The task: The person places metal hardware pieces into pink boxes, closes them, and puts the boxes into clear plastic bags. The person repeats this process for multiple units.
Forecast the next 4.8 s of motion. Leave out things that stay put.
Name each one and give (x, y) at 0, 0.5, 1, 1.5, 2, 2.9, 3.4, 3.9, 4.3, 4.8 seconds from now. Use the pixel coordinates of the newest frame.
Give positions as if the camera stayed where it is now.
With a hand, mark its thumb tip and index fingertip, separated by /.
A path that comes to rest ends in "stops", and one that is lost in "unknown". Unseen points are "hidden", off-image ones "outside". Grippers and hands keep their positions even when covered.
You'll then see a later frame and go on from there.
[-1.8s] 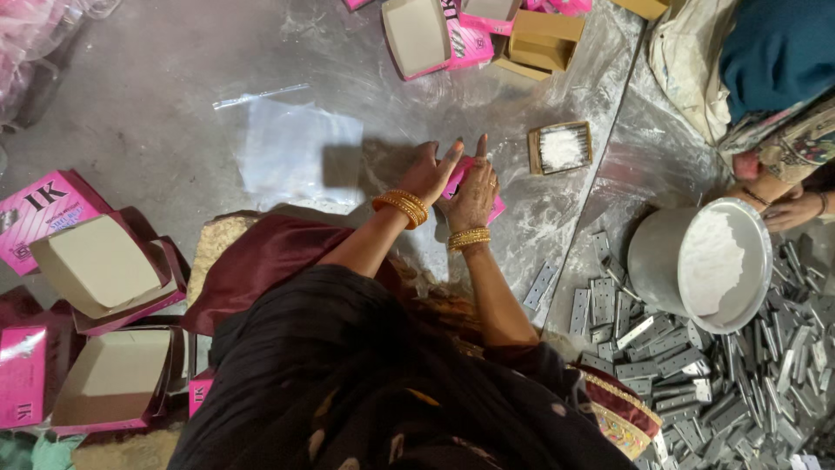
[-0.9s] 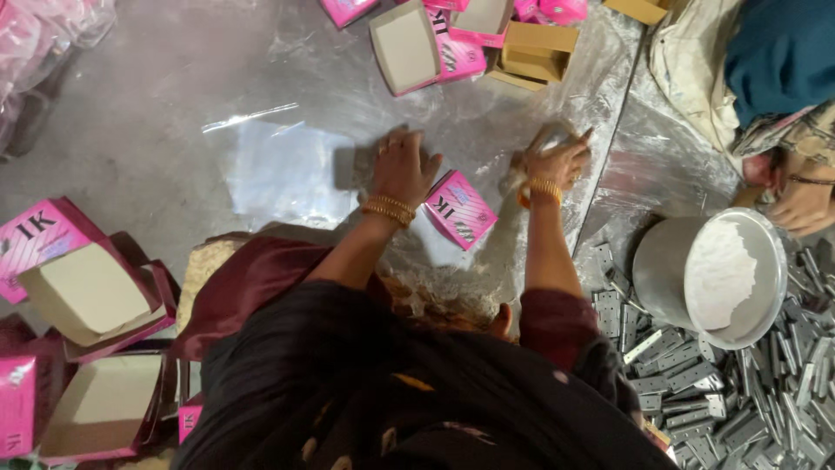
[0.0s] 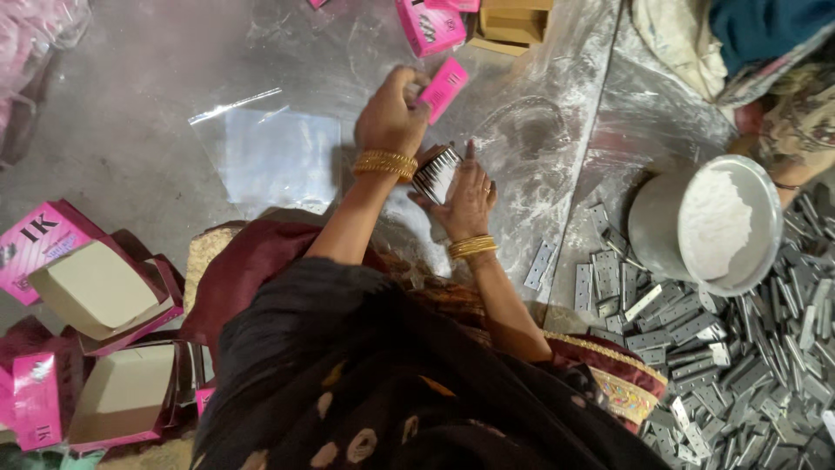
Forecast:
cardboard tray of metal hinges: (438, 175) (450, 197) (440, 192) hidden hidden hidden hidden hidden hidden hidden
pink IK box: (440, 89) (493, 206) (472, 207) (451, 181) (453, 184) (449, 190) (453, 195) (452, 188) (456, 189) (447, 186)
left hand: (422, 109)/(418, 90) (450, 178)/(436, 165) (421, 143)/(424, 146) (422, 138)/(429, 143) (423, 134)/(433, 153) (402, 133)/(399, 150) (399, 129)/(406, 155) (409, 148)/(411, 156) (422, 143)/(423, 179) (400, 151)/(388, 157)
right hand: (408, 207)/(475, 147) (462, 224)/(526, 191) (443, 226)/(514, 191) (420, 190)/(481, 142) (425, 186)/(460, 135) (416, 181)/(453, 142) (427, 173)/(448, 133) (422, 184)/(468, 131) (431, 182)/(467, 136) (425, 198)/(470, 146)

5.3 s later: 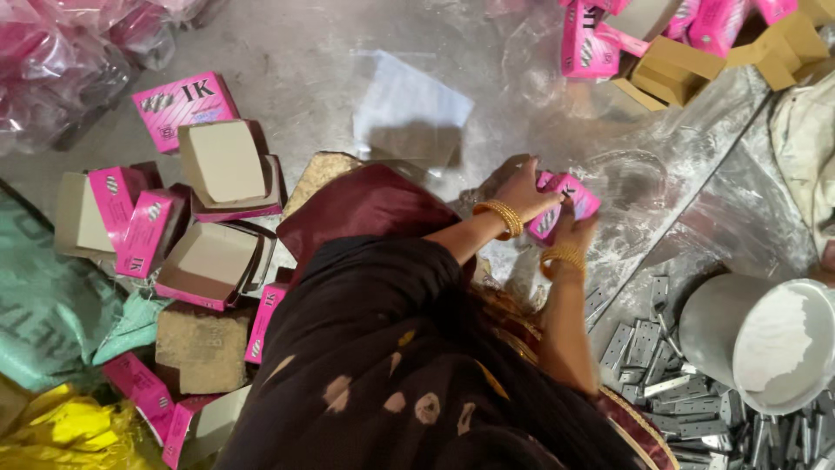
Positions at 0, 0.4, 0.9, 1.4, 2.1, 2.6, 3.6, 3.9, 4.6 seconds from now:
pink IK box: (564, 208) (552, 223) (552, 223) (552, 223) (552, 223) (552, 223) (552, 223) (552, 223) hidden
clear plastic bag: (412, 108) (411, 113) (487, 149) (652, 295) (634, 271) (645, 272) (644, 303) (637, 313) (640, 340)
left hand: (564, 195)/(535, 161) (430, 124)/(416, 102) (460, 111)/(456, 96) (623, 235)/(626, 193) (598, 198)/(573, 186) (618, 203)/(582, 185) (611, 222)/(583, 214) (617, 229)/(584, 219) (639, 253)/(619, 247)
right hand: (565, 201)/(593, 204) (543, 252)/(566, 241) (570, 269)/(593, 247) (594, 242)/(597, 228) (584, 232)/(586, 223) (582, 233)/(587, 220) (589, 236)/(611, 214) (593, 236)/(601, 222) (645, 243)/(607, 208)

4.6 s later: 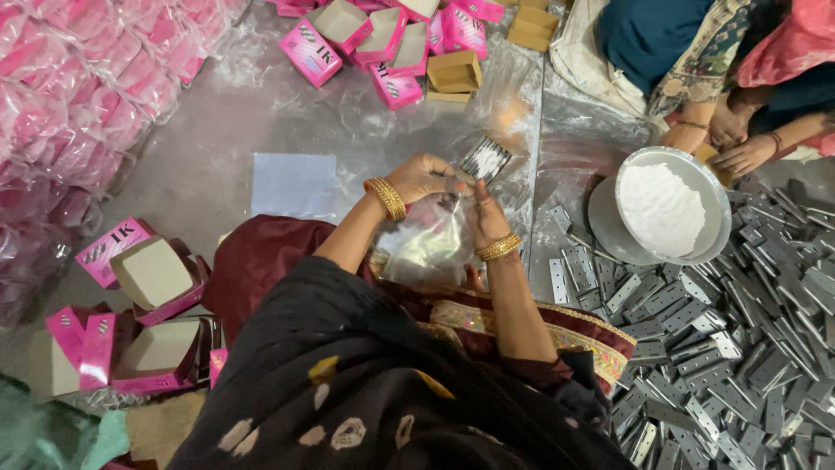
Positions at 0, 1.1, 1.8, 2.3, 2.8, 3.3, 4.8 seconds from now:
clear plastic bag: (431, 238) (439, 198) (459, 192) (448, 198) (440, 187) (430, 188) (433, 222)
left hand: (461, 189)/(458, 195) (448, 165)/(445, 161) (426, 171)/(428, 174) (416, 188)/(414, 190) (406, 201)/(411, 201) (395, 211)/(394, 208) (408, 193)/(408, 196)
right hand: (483, 183)/(456, 175) (476, 199)/(472, 209) (469, 212)/(464, 212) (457, 251)/(457, 247) (449, 247)/(453, 234) (446, 228)/(448, 227) (475, 215)/(469, 216)

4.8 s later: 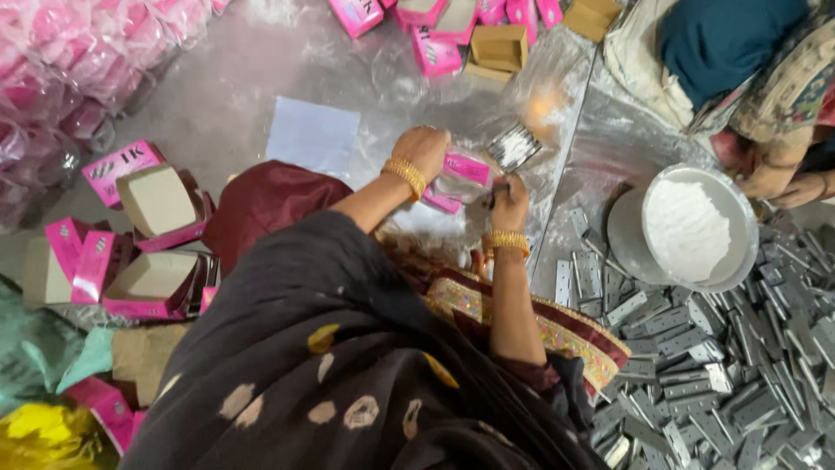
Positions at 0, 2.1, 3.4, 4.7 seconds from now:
pink IK box: (444, 197) (444, 197) (457, 166) (509, 197)
clear plastic bag: (313, 136) (313, 136) (335, 126) (462, 176)
left hand: (444, 142)/(442, 146) (229, 80)/(177, 62) (285, 107)/(276, 107) (494, 148)/(478, 150)
right hand: (503, 181)/(498, 181) (497, 216)/(492, 218) (440, 194)/(470, 154) (477, 189)/(474, 181)

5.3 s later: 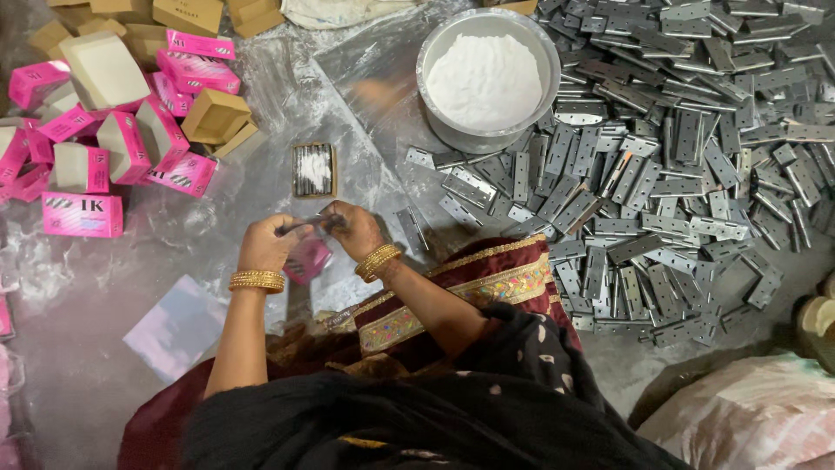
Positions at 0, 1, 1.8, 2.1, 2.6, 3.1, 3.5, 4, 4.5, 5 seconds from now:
clear plastic bag: (311, 248) (315, 250) (326, 235) (320, 231) (330, 240) (328, 237) (330, 235) (311, 248) stops
left hand: (308, 229)/(300, 232) (298, 220)/(287, 230) (287, 205)/(281, 209) (296, 230)/(273, 211) (319, 213)/(311, 203) (315, 205)/(308, 208) (311, 233)/(308, 229) (299, 232)/(289, 226) (307, 227)/(286, 240) (309, 230)/(295, 235)
right hand: (325, 227)/(322, 212) (327, 227)/(320, 207) (361, 213)/(346, 203) (355, 206)/(344, 198) (342, 212)/(340, 202) (336, 212)/(337, 200) (347, 197)/(345, 194) (320, 225)/(321, 209) (328, 225)/(313, 203) (338, 225)/(319, 206)

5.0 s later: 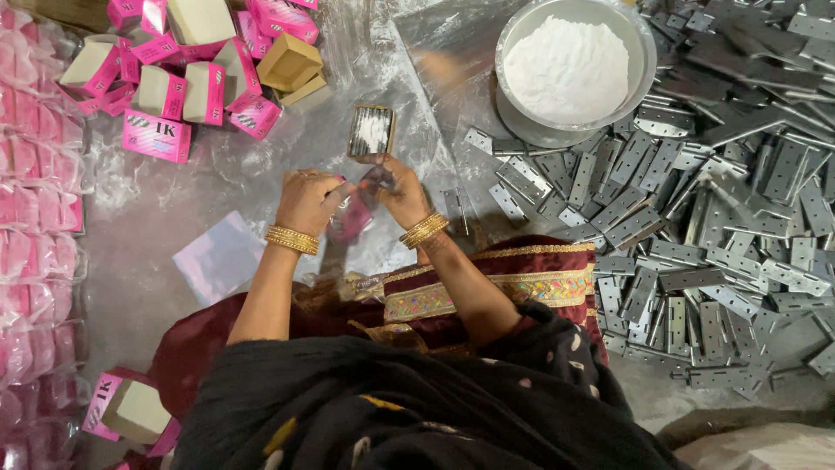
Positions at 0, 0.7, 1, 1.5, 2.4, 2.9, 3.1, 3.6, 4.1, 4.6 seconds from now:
pink IK box: (348, 214) (348, 214) (348, 214) (348, 214) (348, 214) (342, 198) (330, 190) (346, 189) (346, 184) (335, 189)
clear plastic bag: (355, 213) (352, 215) (354, 220) (349, 221) (385, 202) (369, 191) (354, 191) (364, 171) (345, 164) (344, 170)
left hand: (352, 190)/(338, 193) (349, 186)/(337, 187) (352, 189)/(340, 191) (325, 177)/(326, 185) (332, 178)/(339, 177) (317, 180)/(317, 170) (311, 177)/(314, 168) (323, 180)/(325, 171) (326, 186)/(330, 179) (319, 197)/(323, 202)
right hand: (380, 191)/(366, 169) (375, 197)/(358, 166) (378, 195)/(363, 184) (380, 187)/(371, 181) (391, 163)/(384, 164) (382, 174)/(375, 169) (380, 158)/(374, 158) (396, 174)/(394, 179) (384, 176)/(396, 185) (377, 189)/(378, 191)

